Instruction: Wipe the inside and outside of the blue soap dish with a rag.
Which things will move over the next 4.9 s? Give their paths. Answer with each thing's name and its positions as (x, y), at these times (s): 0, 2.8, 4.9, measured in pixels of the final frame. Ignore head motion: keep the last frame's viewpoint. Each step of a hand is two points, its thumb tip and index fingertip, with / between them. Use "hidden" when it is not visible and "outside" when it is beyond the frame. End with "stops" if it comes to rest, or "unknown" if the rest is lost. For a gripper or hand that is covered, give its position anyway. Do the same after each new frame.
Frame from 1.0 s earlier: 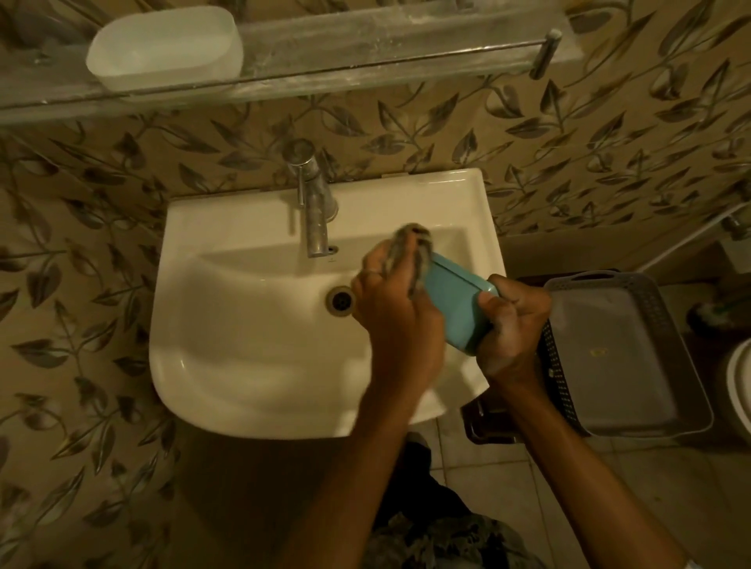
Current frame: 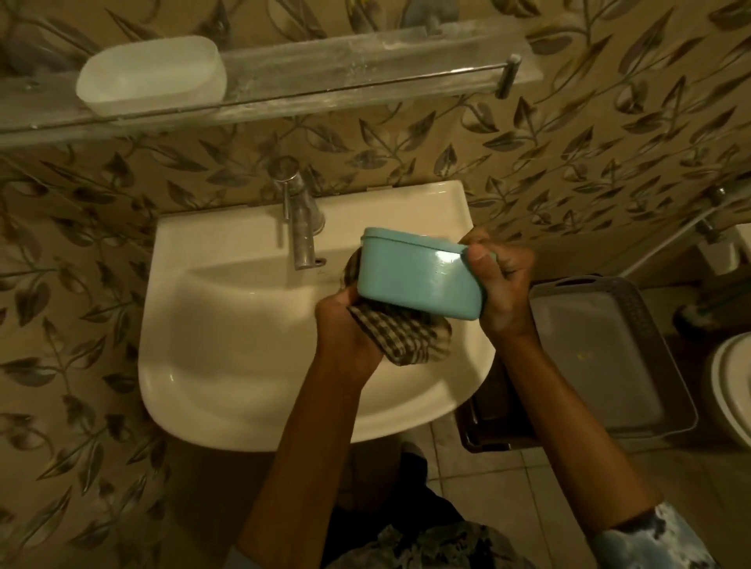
blue plastic soap dish: (420, 275) (464, 296) (453, 309)
checkered rag: (399, 328) (320, 341) (378, 277)
left hand: (361, 285)/(384, 267) (305, 327)/(309, 295) (356, 285)/(352, 244)
right hand: (468, 236)/(467, 270) (581, 277)/(499, 269) (534, 275)/(495, 314)

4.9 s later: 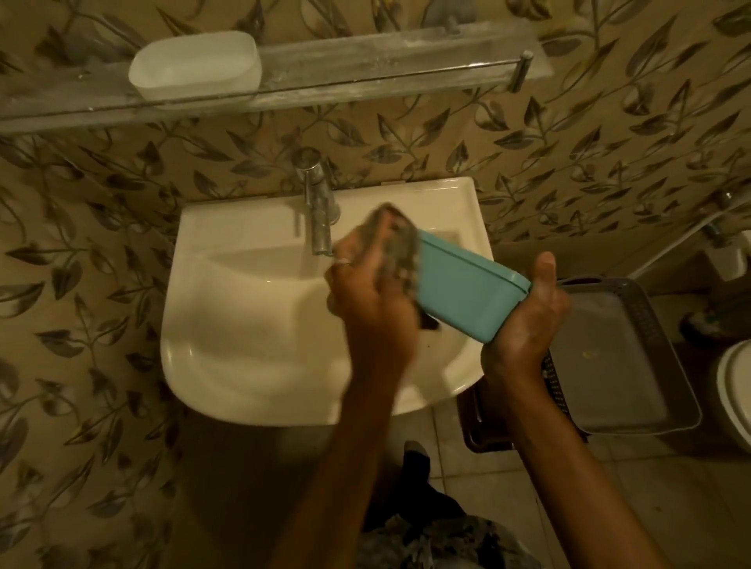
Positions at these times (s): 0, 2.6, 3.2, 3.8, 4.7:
blue plastic soap dish: (465, 286) (416, 243) (433, 252) (437, 264) (439, 279)
checkered rag: (395, 253) (366, 204) (356, 248) (306, 248) (430, 281)
left hand: (375, 260)/(372, 223) (370, 234)/(372, 171) (343, 242)/(351, 192) (290, 238)/(260, 168) (451, 298)/(463, 249)
right hand: (542, 255)/(504, 289) (462, 202)/(449, 233) (484, 219)/(460, 243) (494, 223)/(447, 222) (491, 229)/(442, 231)

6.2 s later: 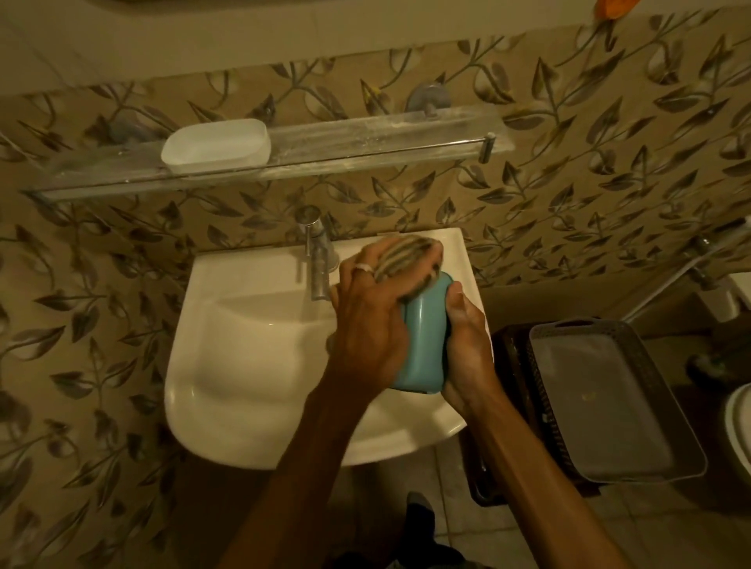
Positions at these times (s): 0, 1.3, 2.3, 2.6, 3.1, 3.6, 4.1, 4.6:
blue plastic soap dish: (422, 333) (407, 304) (419, 299) (412, 287) (394, 318) (421, 302) (424, 327) (399, 344)
checkered rag: (407, 260) (357, 257) (326, 316) (355, 383) (348, 397) (304, 318) (401, 304) hidden
left hand: (393, 294)/(434, 253) (356, 274)/(363, 220) (304, 287)/(310, 246) (318, 299)/(362, 311) (358, 335)/(352, 311) (306, 291)/(256, 255) (404, 303)/(384, 290) (444, 368)/(446, 348)
right hand: (448, 285)/(414, 288) (453, 255)/(419, 257) (469, 257)/(437, 262) (374, 327)/(384, 322) (467, 268)/(445, 254) (456, 284)/(446, 265) (448, 318)/(448, 295) (450, 335)/(434, 324)

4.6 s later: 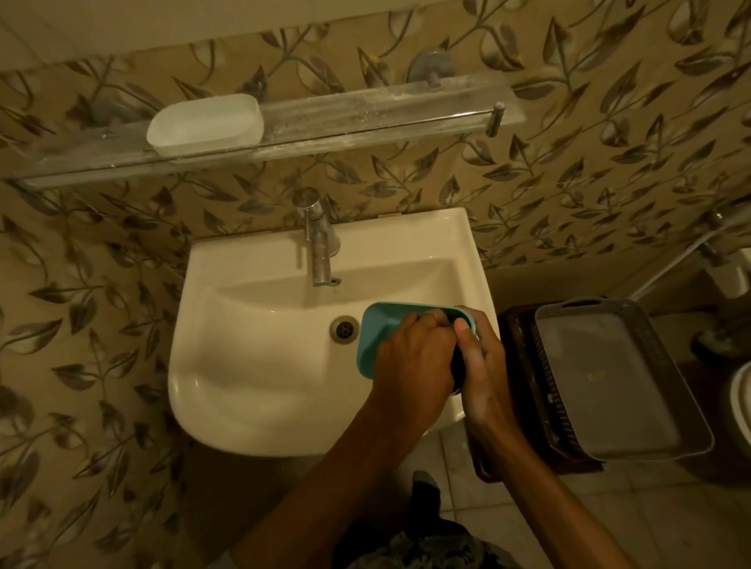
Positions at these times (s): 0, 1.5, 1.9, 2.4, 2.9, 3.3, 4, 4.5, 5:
blue plastic soap dish: (405, 331) (456, 318) (428, 317) (445, 311) (458, 306) (443, 314) (438, 299) (434, 304) (443, 308)
checkered rag: hidden (438, 347) (466, 408) (441, 352) (419, 301) (462, 341) (410, 305) (441, 326) (425, 323)
left hand: (452, 355)/(453, 334) (411, 306)/(419, 308) (477, 324)/(477, 336) (491, 332)/(490, 345) (401, 341)/(412, 318) (455, 392)/(464, 357) (424, 336)/(418, 302) (438, 380)/(448, 351) (412, 352)/(424, 333)
right hand: (458, 321)/(441, 309) (484, 315)/(468, 295) (477, 314)/(461, 297) (497, 305)/(478, 291) (491, 309)/(497, 269) (482, 307)/(473, 277) (474, 286)/(463, 257) (476, 301)/(470, 272) (476, 284)/(427, 290)

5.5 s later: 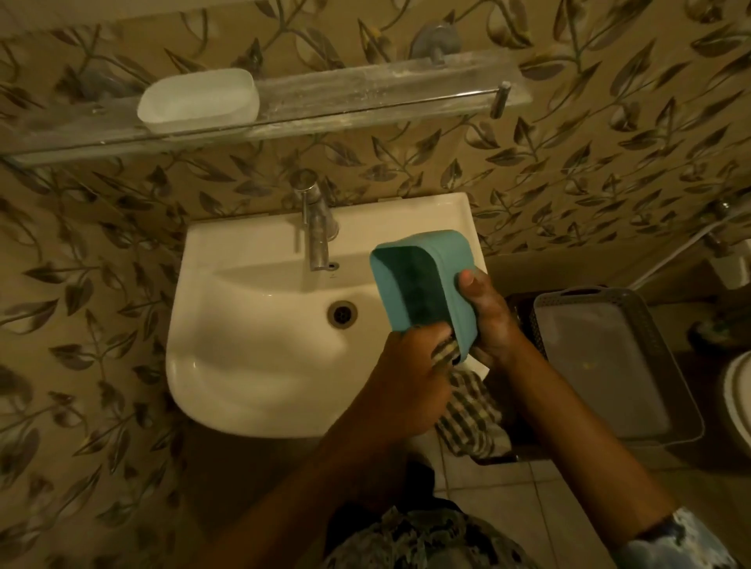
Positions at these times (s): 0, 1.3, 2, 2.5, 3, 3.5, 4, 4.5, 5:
blue plastic soap dish: (425, 291) (416, 263) (425, 280) (405, 295) (411, 298) (417, 299) (415, 307) (415, 290) (422, 278)
checkered rag: (467, 408) (422, 379) (393, 302) (424, 383) (388, 350) (395, 342) (425, 388) (403, 301) (408, 378)
left hand: (450, 353)/(466, 334) (439, 335)/(440, 305) (378, 341)/(399, 280) (412, 329)/(413, 289) (395, 302)/(387, 299) (395, 335)/(398, 303) (426, 327)/(430, 316) (386, 309)/(383, 308) (397, 319)/(415, 302)
right hand: (452, 273)/(418, 264) (429, 249)/(424, 224) (465, 251)/(416, 236) (425, 264)/(390, 239) (432, 268)/(392, 235) (444, 267)/(397, 233) (435, 287)/(399, 246) (440, 265)/(401, 224) (434, 267)/(409, 224)

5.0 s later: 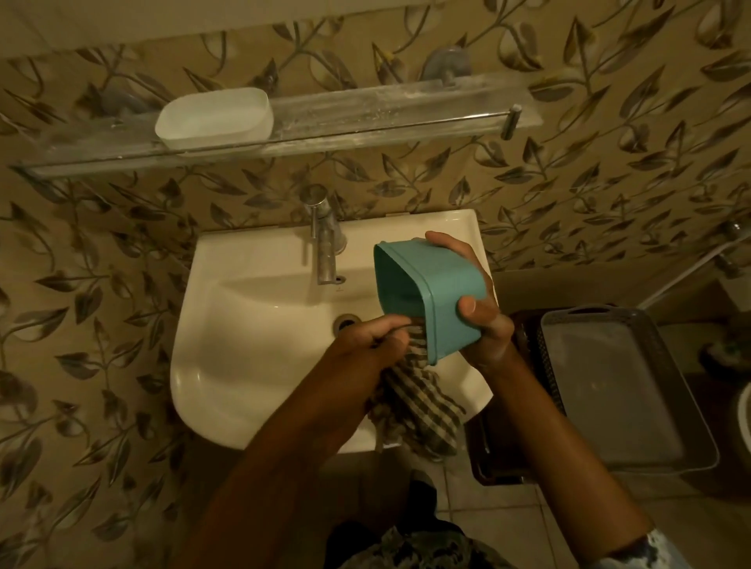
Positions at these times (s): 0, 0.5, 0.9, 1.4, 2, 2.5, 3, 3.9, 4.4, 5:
blue plastic soap dish: (431, 297) (415, 316) (407, 317) (441, 316) (448, 321) (428, 334) (439, 328) (425, 323) (458, 301) (457, 297)
checkered rag: (415, 399) (383, 420) (366, 393) (368, 359) (448, 394) (413, 407) (428, 398) (411, 364) (277, 297) (278, 231)
left hand: (405, 338)/(423, 321) (387, 392)/(425, 342) (375, 359)/(421, 316) (365, 307)/(365, 278) (482, 337)/(480, 310) (406, 328)/(390, 307) (421, 310)/(411, 308) (409, 323)/(422, 307) (248, 280)/(252, 283) (276, 248)/(269, 246)
right hand: (443, 287)/(419, 242) (419, 317)/(407, 258) (415, 315)/(393, 255) (485, 295)/(434, 267) (491, 300)/(437, 273) (456, 313)/(414, 284) (465, 311)/(422, 283) (452, 300)/(415, 280) (500, 282)/(460, 269) (479, 289)/(433, 280)

